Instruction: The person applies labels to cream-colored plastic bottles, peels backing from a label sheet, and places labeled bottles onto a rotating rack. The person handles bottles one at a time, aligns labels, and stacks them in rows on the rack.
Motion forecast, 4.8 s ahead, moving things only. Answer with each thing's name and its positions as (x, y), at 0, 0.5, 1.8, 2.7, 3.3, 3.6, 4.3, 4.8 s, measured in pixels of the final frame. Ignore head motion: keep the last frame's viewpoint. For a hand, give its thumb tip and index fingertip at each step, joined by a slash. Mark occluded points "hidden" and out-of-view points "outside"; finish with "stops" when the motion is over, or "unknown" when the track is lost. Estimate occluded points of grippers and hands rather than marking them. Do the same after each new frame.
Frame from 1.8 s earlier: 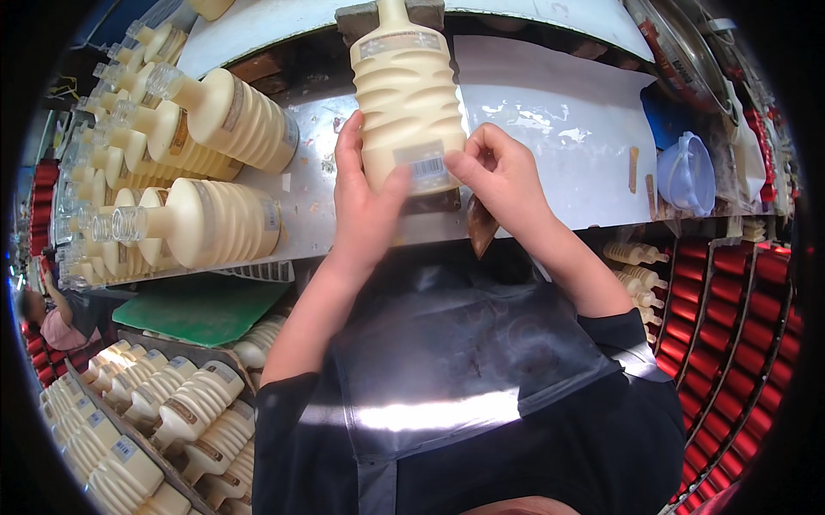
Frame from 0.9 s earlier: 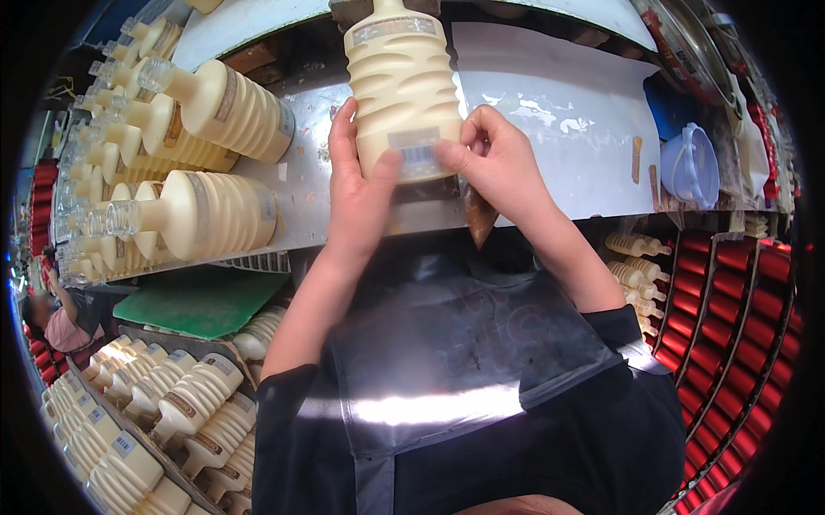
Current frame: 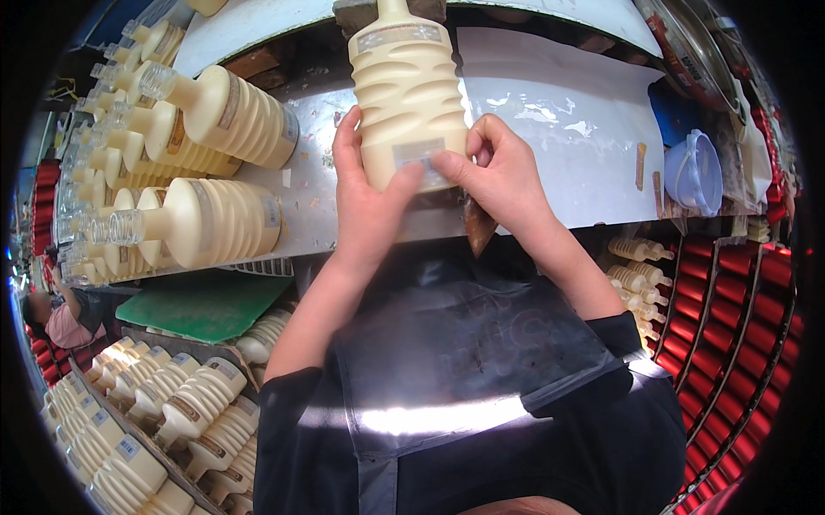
cream ribbed bottle: (406, 98) (408, 97) (409, 96) (388, 87) (398, 82) (400, 84) (388, 82) (379, 91)
brown scraper card: (480, 225) (478, 224) (475, 125) (445, 141) (456, 134) (456, 137) (456, 146) (495, 148)
left hand: (417, 161)/(357, 108) (418, 161)/(358, 109) (403, 143)/(359, 116) (362, 130)/(340, 108) (378, 133)/(356, 103) (355, 131)/(357, 110) (357, 126)/(342, 101) (345, 129)/(335, 108)
right hand: (438, 158)/(476, 158) (442, 151)/(474, 158) (477, 138)/(480, 110) (453, 142)/(470, 123) (463, 128)/(482, 112) (373, 208)/(373, 201) (466, 144)/(475, 124) (504, 137)/(507, 122)

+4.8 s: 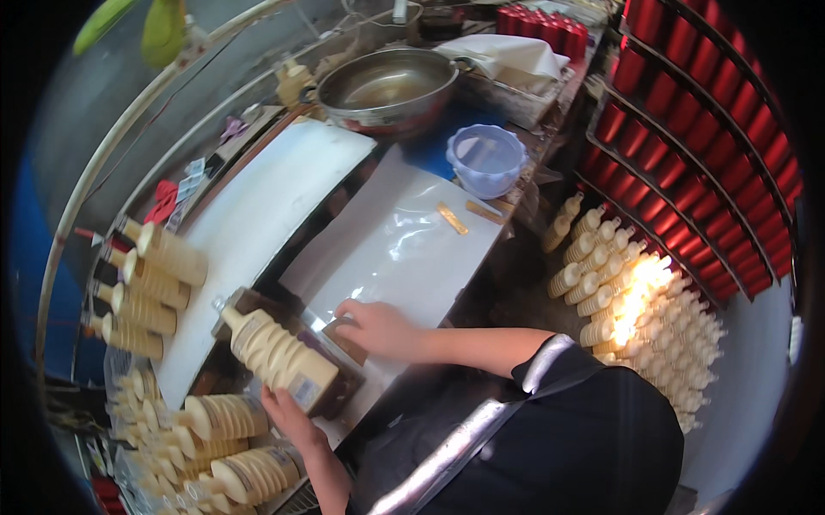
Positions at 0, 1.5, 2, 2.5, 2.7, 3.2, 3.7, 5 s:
cream ribbed bottle: (277, 354) hidden hidden hidden (279, 380) (287, 372) (288, 358) (282, 348)
brown scraper card: (346, 337) (504, 101) (551, 28) (526, 39) hidden hidden hidden hidden
white paper cover sheet: (505, 57) (496, 54) (502, 35) (485, 41) (485, 51) (504, 53) (490, 78) (490, 78)
right hand: (342, 328)/(340, 315) (502, 81)/(496, 80) outside (517, 9)/(515, 4) (500, 58)/(505, 48) (514, 73)/(523, 84) (485, 24)/(479, 25) (323, 405)/(303, 409)

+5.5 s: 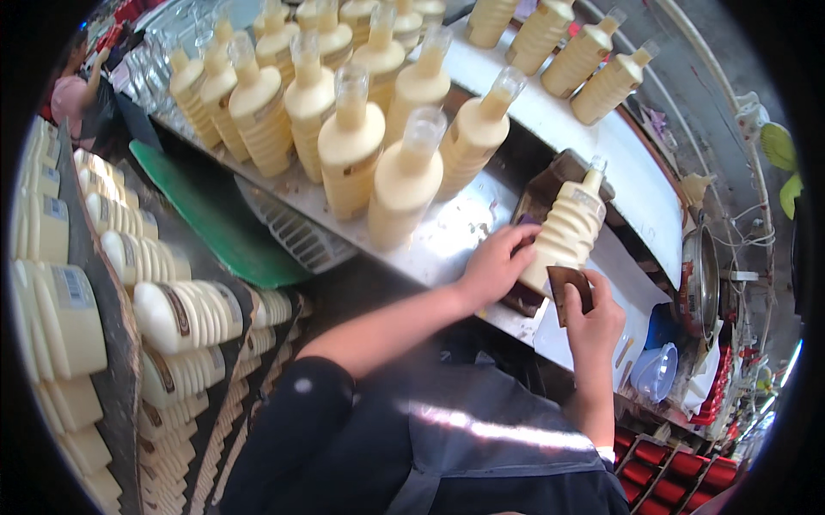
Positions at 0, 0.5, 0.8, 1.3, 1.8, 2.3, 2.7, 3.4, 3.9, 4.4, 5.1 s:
cream ribbed bottle: (567, 233) (567, 234) (559, 235) (554, 233) (548, 233) (547, 224) (549, 218) (551, 221) (556, 226) (568, 230) (565, 233)
brown scraper card: (569, 290) (575, 297) (579, 278) (567, 285) (573, 286) (565, 320) (574, 373) (585, 381) (574, 403) (608, 355) (589, 257)
gold label strip: (624, 351) (624, 351) (624, 351) (624, 351) (624, 351) (624, 351) (624, 351) (602, 343) (589, 369) (616, 318) (590, 201)
left hand: (533, 252)/(536, 230) (552, 263)/(533, 218) (541, 274)/(526, 221) (521, 291)/(526, 224) (519, 284)/(524, 219) (527, 283)/(524, 224) (514, 270)/(537, 208) (527, 279)/(526, 207) (525, 285)/(536, 215) (552, 240)/(545, 191) (575, 174)/(561, 174)
right hand: (572, 287)/(583, 273) (583, 291)/(588, 288) (584, 276)/(591, 270) (560, 308)/(565, 293) (578, 286)/(588, 275) (577, 305)/(570, 301) (599, 353)/(598, 350) (608, 364)/(612, 345) (595, 381)/(585, 391) (621, 324)/(614, 329) (599, 210)/(593, 217)

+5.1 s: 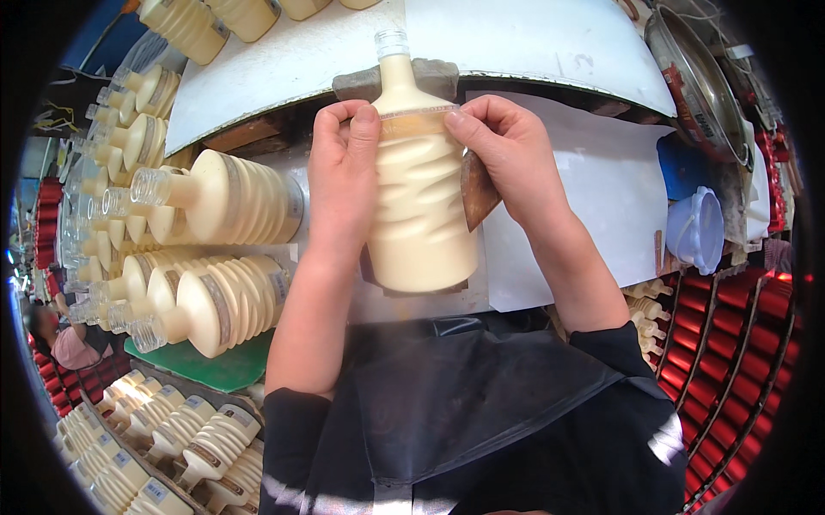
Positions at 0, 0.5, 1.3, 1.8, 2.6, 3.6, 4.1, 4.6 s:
brown scraper card: (478, 192) (474, 197) (477, 203) (481, 197) (476, 196) (476, 200) (477, 200) (498, 179)
left hand: (368, 105)/(368, 108) (355, 114)/(366, 112) (386, 115)/(376, 103) (388, 113)/(376, 105) (383, 114)/(373, 105) (361, 108)/(383, 107) stops
right hand: (446, 116)/(451, 127) (444, 119)/(449, 120) (428, 126)/(438, 112) (444, 112)/(437, 110) (437, 110)/(435, 112) (437, 113)/(423, 104) (438, 111)/(425, 105) (478, 91)/(439, 107)

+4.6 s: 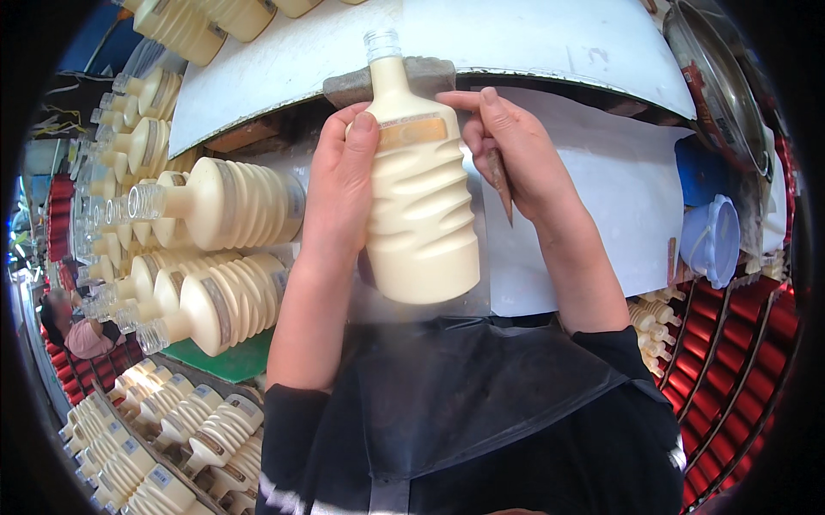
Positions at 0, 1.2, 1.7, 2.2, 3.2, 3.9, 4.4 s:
brown scraper card: (500, 184) (483, 204) (488, 201) (501, 199) (486, 202) (486, 143) (361, 176)
left hand: (355, 110)/(379, 106) (348, 120)/(382, 111) (362, 129)/(379, 117) (326, 135)/(367, 118) (348, 125)/(376, 113) (345, 121)/(378, 102) (303, 123)/(388, 98)
right hand: (478, 90)/(439, 106) (448, 112)/(433, 104) (450, 113)/(435, 106) (462, 111)/(449, 104) (455, 114)/(439, 107) (485, 124)/(494, 96) (377, 203)/(353, 192)

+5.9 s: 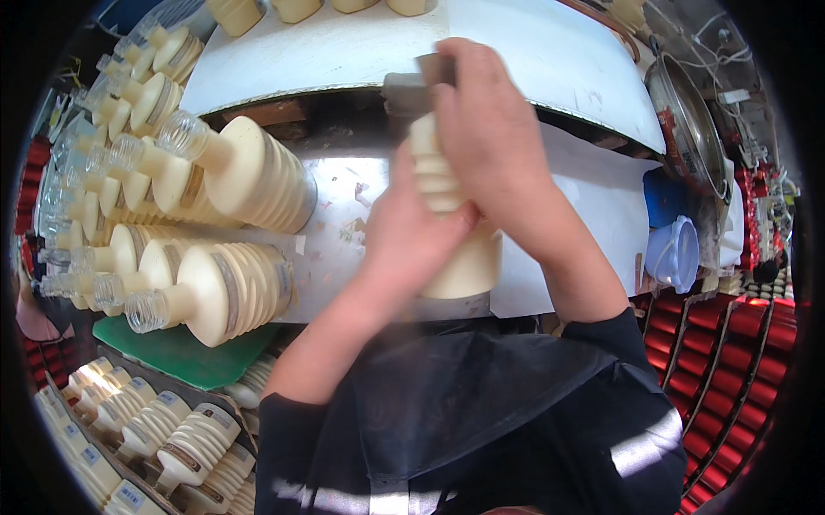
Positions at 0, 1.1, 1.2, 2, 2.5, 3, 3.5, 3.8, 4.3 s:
cream ribbed bottle: (454, 200) (450, 195) (450, 195) (445, 201) (449, 200) (449, 205) (445, 196) (438, 196) (438, 193)
brown scraper card: (437, 73) (490, 94) (494, 94) (427, 72) (491, 91) (419, 68) (488, 94) (497, 98) (541, 142)
gold label strip: hidden (460, 139) (460, 139) (451, 141) (444, 142) (444, 141) (444, 139) (435, 139) (435, 140)
left hand: (486, 201)/(420, 143) (446, 135)/(413, 116) (444, 129)/(420, 116) (385, 118)/(429, 110) (458, 216)/(407, 132) (478, 212)/(408, 128) (454, 214)/(399, 131) (439, 212)/(382, 135) (449, 213)/(379, 140)
right hand: (451, 87)/(451, 50) (493, 95)/(504, 61) (497, 96)/(509, 62) (431, 100)/(438, 69) (497, 105)/(510, 74) (428, 90)/(431, 61) (497, 98)/(510, 70) (506, 111)/(518, 78) (534, 109)/(535, 109)

